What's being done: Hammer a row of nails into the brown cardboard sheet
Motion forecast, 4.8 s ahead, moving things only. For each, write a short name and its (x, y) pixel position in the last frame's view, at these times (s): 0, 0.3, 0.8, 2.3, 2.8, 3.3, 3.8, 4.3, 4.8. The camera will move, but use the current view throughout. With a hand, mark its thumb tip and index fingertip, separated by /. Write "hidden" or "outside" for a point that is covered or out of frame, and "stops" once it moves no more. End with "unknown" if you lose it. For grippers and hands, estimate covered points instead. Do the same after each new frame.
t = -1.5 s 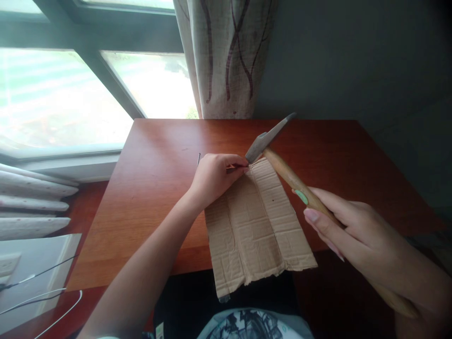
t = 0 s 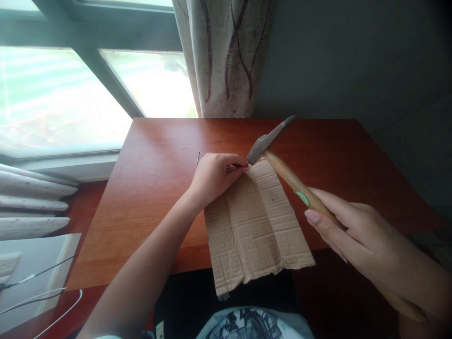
wooden-handled hammer: (297, 186) (293, 188) (297, 188) (289, 189) (296, 188) (294, 188) (293, 188) (287, 189) (288, 190)
left hand: (243, 169)/(247, 170) (243, 170)/(246, 172) (242, 170)/(246, 171) (232, 188)/(226, 177) stops
right hand: (306, 210)/(286, 193) (302, 210)/(282, 196) (305, 210)/(285, 195) (299, 213)/(284, 200) (300, 213)/(287, 202) (302, 214)/(287, 202) (300, 214)/(285, 200) (295, 211)/(281, 201) (293, 214)/(280, 204)

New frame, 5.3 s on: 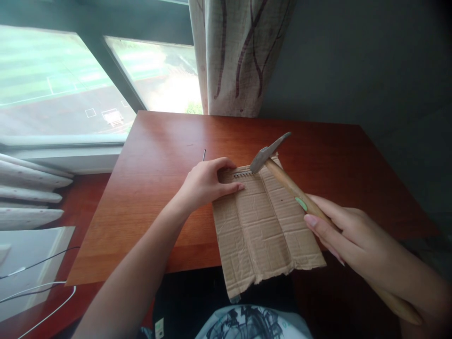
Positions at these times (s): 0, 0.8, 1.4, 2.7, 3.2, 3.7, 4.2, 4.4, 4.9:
wooden-handled hammer: (295, 192) (307, 189) (330, 186) (324, 189) stops
small metal nail: (204, 154) (204, 154) (205, 153) (239, 140) (261, 162) stops
left hand: (243, 187)/(235, 174) (243, 184)/(236, 168) (203, 156)/(200, 154) (239, 145)/(231, 141) (255, 164)/(256, 165) stops
right hand: (304, 214)/(287, 206) (314, 214)/(317, 227) (335, 211)/(335, 225) (331, 213)/(332, 227) (329, 214)/(330, 229) stops

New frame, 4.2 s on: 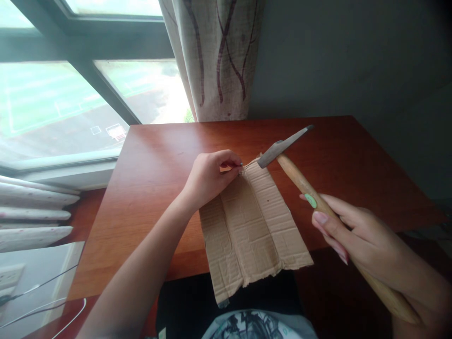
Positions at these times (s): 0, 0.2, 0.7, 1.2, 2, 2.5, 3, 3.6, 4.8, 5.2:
wooden-handled hammer: (305, 188) (305, 189) (305, 189) (304, 190) (291, 190) (298, 187) (292, 189) stops
right hand: (312, 214)/(318, 227) (312, 214)/(317, 226) (311, 214)/(316, 226) (310, 215)/(315, 225) (303, 216)/(286, 205) (304, 214)/(288, 206) (303, 215)/(285, 201) (303, 216)/(285, 200) (301, 218)/(283, 201) (301, 214)/(286, 205)

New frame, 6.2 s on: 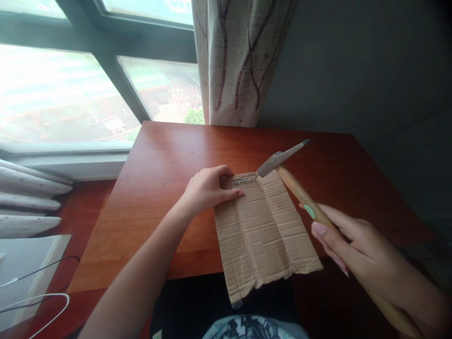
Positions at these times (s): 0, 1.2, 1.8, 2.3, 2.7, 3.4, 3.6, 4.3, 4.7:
wooden-handled hammer: (304, 199) (300, 198) (295, 199) (298, 198) (295, 198) (293, 199) (293, 199) (314, 196) (320, 198)
right hand: (312, 224)/(297, 214) (307, 222)/(292, 211) (306, 224)/(291, 215) (303, 222)/(289, 212) (303, 221)/(288, 212) (301, 221)/(287, 213) (301, 222)/(287, 211) (314, 220)/(304, 208) (317, 218)/(313, 202)

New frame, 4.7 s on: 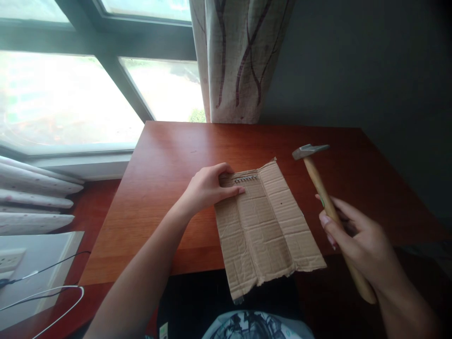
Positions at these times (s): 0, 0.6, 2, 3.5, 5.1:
wooden-handled hammer: (323, 196) (307, 193) (327, 182) (333, 154) (333, 154)
brown cardboard sheet: (264, 229) (266, 228) (265, 226) (315, 193) (328, 175)
left hand: (245, 190)/(232, 182) (245, 190)/(235, 179) (214, 213)/(212, 198) (292, 191)/(284, 177) (308, 175)/(302, 164)
right hand: (320, 216)/(316, 200) (308, 209)/(310, 199) (328, 193)/(327, 185) (331, 190)/(323, 176) (344, 175)/(343, 170)

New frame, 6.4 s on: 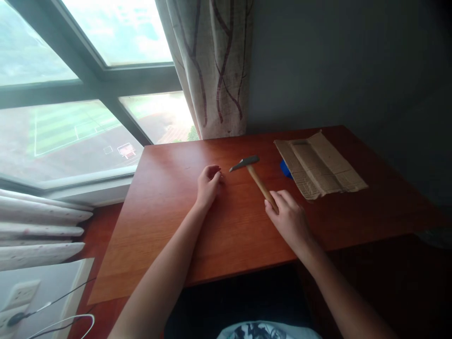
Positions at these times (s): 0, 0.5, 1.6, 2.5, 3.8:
wooden-handled hammer: (261, 186) (275, 178) (282, 187) stops
left hand: (223, 172)/(221, 168) (225, 176)/(225, 171) (232, 180)/(232, 177) (224, 181)/(234, 186) (224, 181)/(222, 191)
right hand: (268, 200)/(267, 197) (274, 187)/(278, 181) (257, 196)/(252, 188) (212, 191)/(210, 187) (220, 188)/(221, 182)

